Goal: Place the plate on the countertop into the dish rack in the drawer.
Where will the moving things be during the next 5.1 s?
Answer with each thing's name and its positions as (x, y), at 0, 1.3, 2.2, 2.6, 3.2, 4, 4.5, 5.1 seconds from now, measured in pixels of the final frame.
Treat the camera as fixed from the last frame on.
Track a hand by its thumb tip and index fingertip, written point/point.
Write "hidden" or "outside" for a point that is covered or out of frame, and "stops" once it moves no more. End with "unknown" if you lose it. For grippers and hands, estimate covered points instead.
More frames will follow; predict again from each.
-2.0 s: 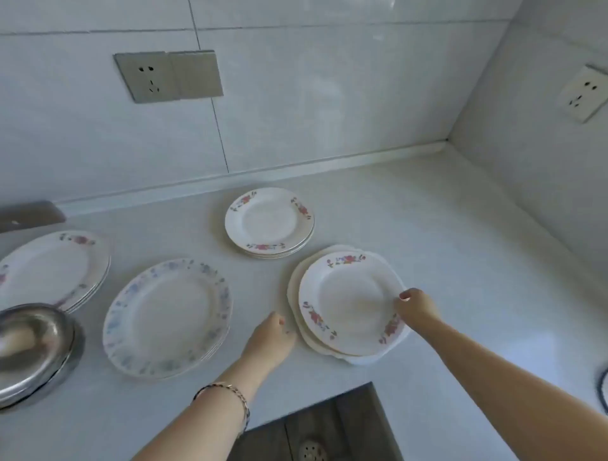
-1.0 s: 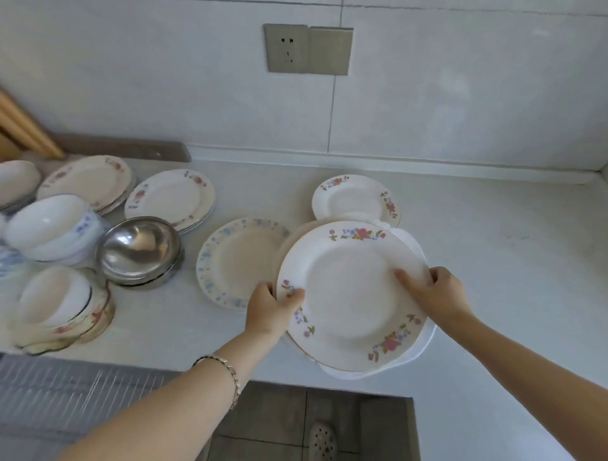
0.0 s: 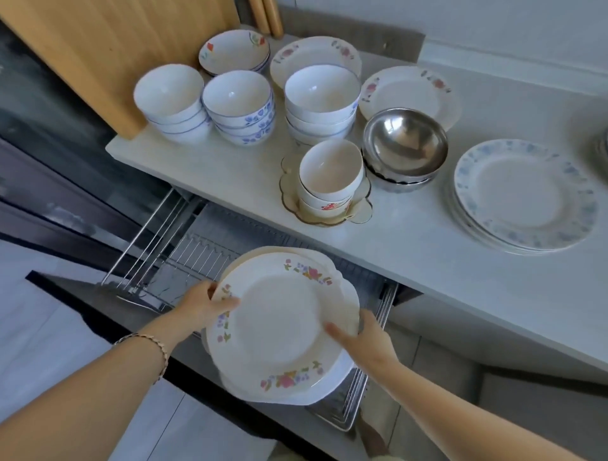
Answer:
stack of floral and scalloped plates: (282, 325) (327, 297) (342, 292) (352, 298) stops
stack of blue-patterned plates: (523, 196) (523, 196) (523, 196) (523, 196) (523, 196) (506, 204) (516, 230) (305, 311)
left hand: (240, 300)/(229, 297) (294, 307)/(289, 297) (316, 304)/(303, 296) (314, 284)/(313, 286) (456, 229)/(457, 232) (477, 191)/(445, 201) (470, 212)/(442, 220) (266, 291)/(264, 286)
right hand: (324, 322)/(349, 313) (314, 320)/(316, 325) (348, 314)/(345, 326) (342, 319)/(341, 324) (537, 271)/(530, 270) (549, 192)/(552, 210) (579, 213)/(575, 233) (339, 315)/(363, 322)

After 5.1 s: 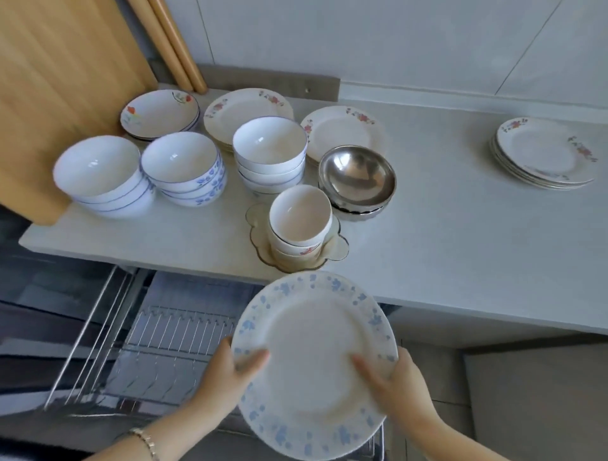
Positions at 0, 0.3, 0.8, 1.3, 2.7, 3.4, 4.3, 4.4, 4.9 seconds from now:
stack of blue-patterned plates: (314, 365) (282, 369) (321, 337) (326, 331) (316, 327) (317, 325) (335, 324) stops
left hand: (266, 357)/(263, 352) (244, 356)/(233, 357) (293, 314)/(279, 317) (293, 295)/(289, 302) (263, 319)/(274, 326) (275, 311)/(272, 318) (438, 253)/(448, 259) (462, 231)/(472, 239) (505, 172)/(505, 175)
right hand: (350, 358)/(372, 356) (311, 365)/(330, 366) (340, 333)/(356, 349) (345, 331)/(356, 349) (335, 331)/(344, 348) (338, 329)/(348, 345) (503, 271)/(497, 272) (528, 241)/(519, 243) (599, 161)/outside

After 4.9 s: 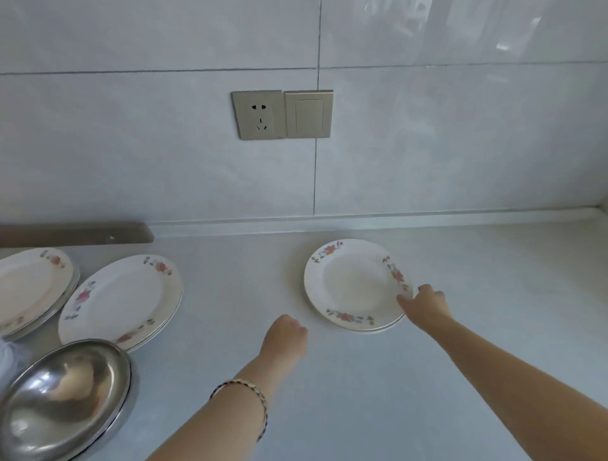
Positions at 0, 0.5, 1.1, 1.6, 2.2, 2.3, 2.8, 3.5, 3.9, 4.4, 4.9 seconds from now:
stack of pink floral plates: (357, 284) (358, 286) (277, 356) outside outside outside outside outside outside outside outside
left hand: (296, 329)/(302, 328) (339, 308)/(320, 302) (250, 410)/(237, 376) outside outside outside outside outside outside outside outside
right hand: (400, 295)/(420, 292) (385, 286)/(398, 289) (324, 336)/(344, 332) outside outside outside outside outside outside outside outside

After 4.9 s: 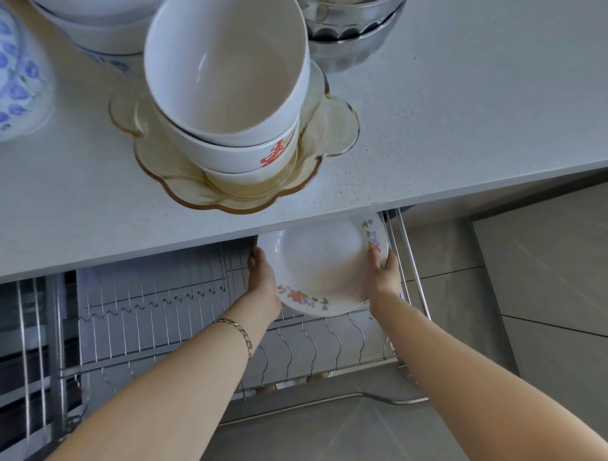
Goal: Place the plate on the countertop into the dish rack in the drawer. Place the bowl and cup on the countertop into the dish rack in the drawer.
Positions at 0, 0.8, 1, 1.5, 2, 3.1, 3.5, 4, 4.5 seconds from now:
amber glass bowl with stacked white cups: (231, 106) (231, 106) (231, 106) (245, 121) (208, 320) (311, 373) (336, 361) (349, 365) (343, 365)
left hand: (256, 246)/(266, 253) (250, 277)/(260, 292) (140, 200)/(153, 196) (175, 157)/(154, 113) (121, 354)/(140, 311) (263, 382)/(275, 351) (292, 369)/(306, 339) (295, 355)/(317, 335) (287, 322)/(295, 325)
right hand: (377, 246)/(389, 246) (359, 271)/(369, 273) (362, 159)/(362, 161) (314, 174)/(312, 133) (308, 336)/(286, 271) (348, 378)/(344, 372) (378, 373)/(371, 357) (392, 367)/(378, 357) (389, 363)/(368, 348)

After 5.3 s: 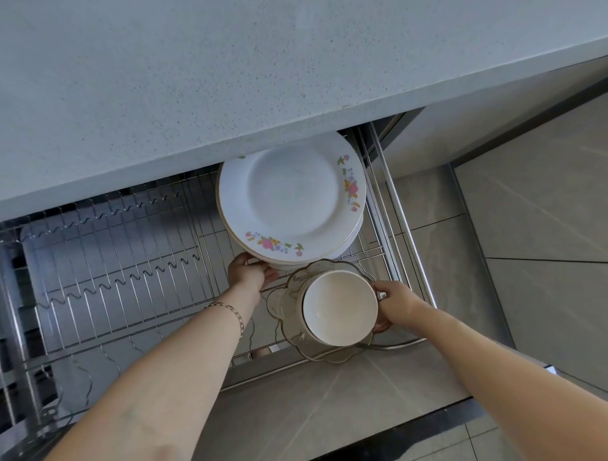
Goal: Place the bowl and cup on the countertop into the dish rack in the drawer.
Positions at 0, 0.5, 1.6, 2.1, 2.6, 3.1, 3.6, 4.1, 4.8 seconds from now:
amber glass bowl with stacked white cups: (333, 310) (339, 305) (336, 306) (341, 292) (350, 287) (350, 292) (357, 293) stops
left hand: (259, 265)/(258, 254) (301, 283)/(309, 278) (271, 270)/(277, 264) (262, 256)/(261, 248) (291, 261)/(299, 267) (301, 274)/(305, 274) (304, 276)/(306, 264) (154, 239)/(185, 246) outside
right hand: (382, 309)/(355, 296) (375, 288)/(353, 276) (376, 294)/(356, 281) (381, 288)/(363, 275) (385, 295)/(384, 287) (356, 275)/(381, 255) (396, 282)/(385, 258) (272, 203)/(260, 196) outside

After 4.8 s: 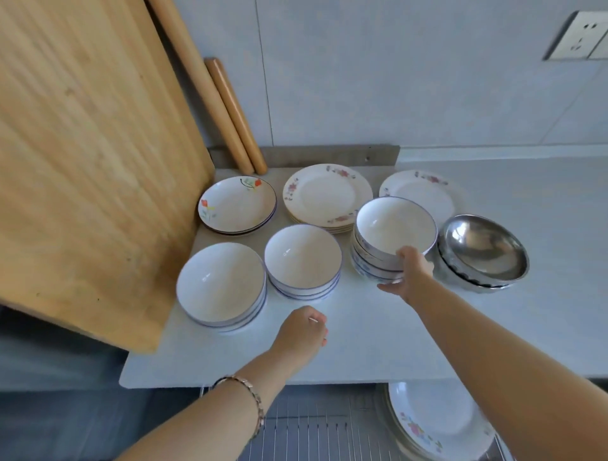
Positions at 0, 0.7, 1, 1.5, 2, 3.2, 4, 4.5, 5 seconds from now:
stack of blue-rimmed white bowls: (393, 238) (416, 293) (421, 300) (417, 436) outside outside outside stops
stack of stainless steel bowls: (482, 253) (482, 253) (482, 253) (482, 253) (482, 253) (482, 253) (482, 253) (459, 278) (364, 457)
left hand: (314, 322)/(327, 322) (393, 277)/(388, 285) (394, 292)/(384, 297) (374, 451)/(389, 431) outside outside (425, 337)/(432, 340) (411, 328)/(404, 322) (327, 453)/(328, 437)
right hand: (393, 255)/(401, 257) (446, 322)/(432, 311) (439, 305)/(435, 304) (454, 440)/(432, 392) outside outside (507, 277)/(505, 293) (505, 306)/(498, 295) outside/(398, 422)

